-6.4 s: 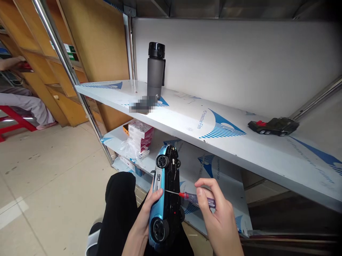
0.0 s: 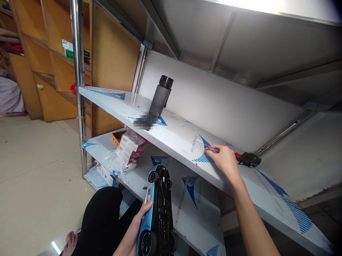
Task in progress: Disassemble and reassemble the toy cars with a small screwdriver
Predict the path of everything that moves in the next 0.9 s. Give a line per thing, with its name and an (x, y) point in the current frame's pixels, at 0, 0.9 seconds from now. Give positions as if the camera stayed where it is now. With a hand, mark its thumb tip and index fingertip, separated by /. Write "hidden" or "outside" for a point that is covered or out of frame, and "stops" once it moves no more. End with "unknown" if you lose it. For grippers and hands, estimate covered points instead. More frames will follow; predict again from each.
small purple and red screwdriver: (209, 148) (196, 220)
right hand: (207, 151)/(207, 151) (197, 218)/(195, 225)

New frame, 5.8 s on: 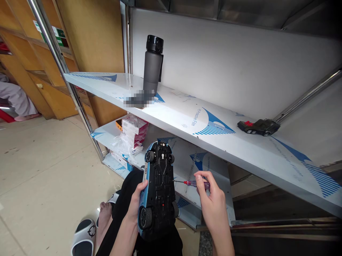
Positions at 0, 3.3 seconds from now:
blue toy car: (158, 190) (150, 183)
small purple and red screwdriver: (192, 183) (233, 121)
left hand: (150, 181)/(156, 178) (141, 174)/(147, 172)
right hand: (197, 178)/(194, 178) (228, 121)/(229, 122)

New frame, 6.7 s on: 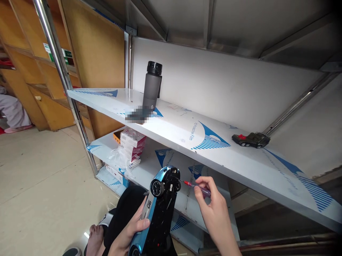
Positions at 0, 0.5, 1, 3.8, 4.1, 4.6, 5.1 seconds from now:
small purple and red screwdriver: (194, 186) (197, 192) (198, 196) stops
right hand: (197, 185)/(196, 187) (200, 190)/(199, 189) (204, 192)/(197, 191) (208, 191)/(201, 191) (209, 190)/(202, 192) (205, 191)/(201, 194) (209, 190)/(201, 193)

